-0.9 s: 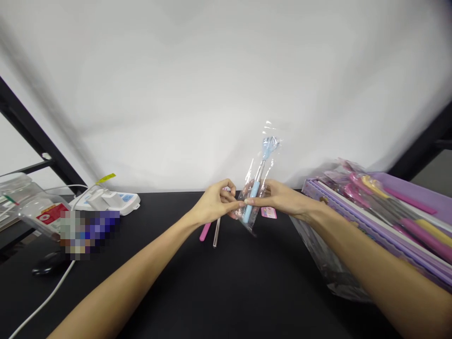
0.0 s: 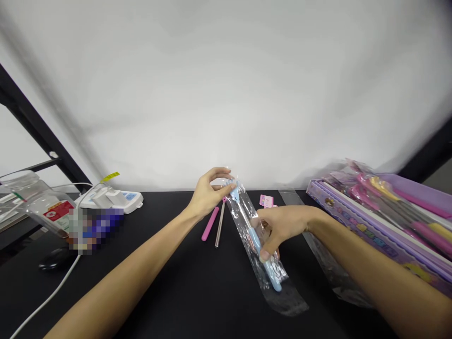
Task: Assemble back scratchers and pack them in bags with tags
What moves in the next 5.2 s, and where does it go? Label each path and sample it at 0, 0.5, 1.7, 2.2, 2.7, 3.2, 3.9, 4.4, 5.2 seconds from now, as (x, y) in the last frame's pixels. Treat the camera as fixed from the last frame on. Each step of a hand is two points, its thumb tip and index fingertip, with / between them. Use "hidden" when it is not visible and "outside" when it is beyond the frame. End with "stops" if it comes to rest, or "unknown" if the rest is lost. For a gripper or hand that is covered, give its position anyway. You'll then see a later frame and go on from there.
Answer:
blue back scratcher in clear plastic bag: (255, 239) (259, 268) (256, 272) (255, 272) (253, 272) (253, 272) (257, 266) (257, 218) (448, 223)
small pink paper tag: (265, 200) (267, 200) (258, 184) (258, 185) (254, 189) (252, 199) (246, 195) (215, 171) (380, 160)
left hand: (238, 184)/(230, 172) (253, 217)/(250, 182) (256, 221)/(252, 182) (257, 222)/(248, 175) (257, 221)/(250, 179) (257, 222)/(249, 178) (255, 216)/(243, 176) (233, 181)/(217, 165) (379, 223)/(379, 200)
right hand: (265, 263)/(263, 253) (269, 209)/(271, 202) (259, 185)/(254, 184) (255, 191)/(248, 179) (257, 188)/(249, 187) (257, 194)/(255, 193) (254, 192)/(259, 190) (248, 209)/(260, 203) (413, 208)/(408, 200)

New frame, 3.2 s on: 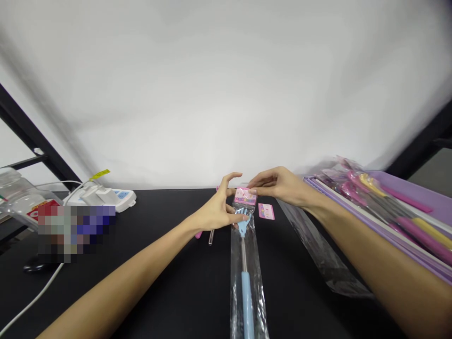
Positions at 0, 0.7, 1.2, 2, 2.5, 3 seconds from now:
blue back scratcher in clear plastic bag: (245, 269) (249, 263) (250, 216) (430, 218) (445, 218) (414, 215)
small pink paper tag: (246, 196) (240, 193) (209, 168) (369, 158) (367, 159) (352, 162)
left hand: (251, 219)/(243, 175) (248, 213)/(237, 174) (227, 179)/(211, 163) (366, 219)/(368, 197) (330, 208)/(338, 204) (225, 193)/(223, 194)
right hand: (250, 192)/(248, 190) (247, 189)/(252, 187) (241, 206)/(254, 200) (398, 204)/(394, 197) (368, 179)/(363, 182) (259, 200)/(256, 196)

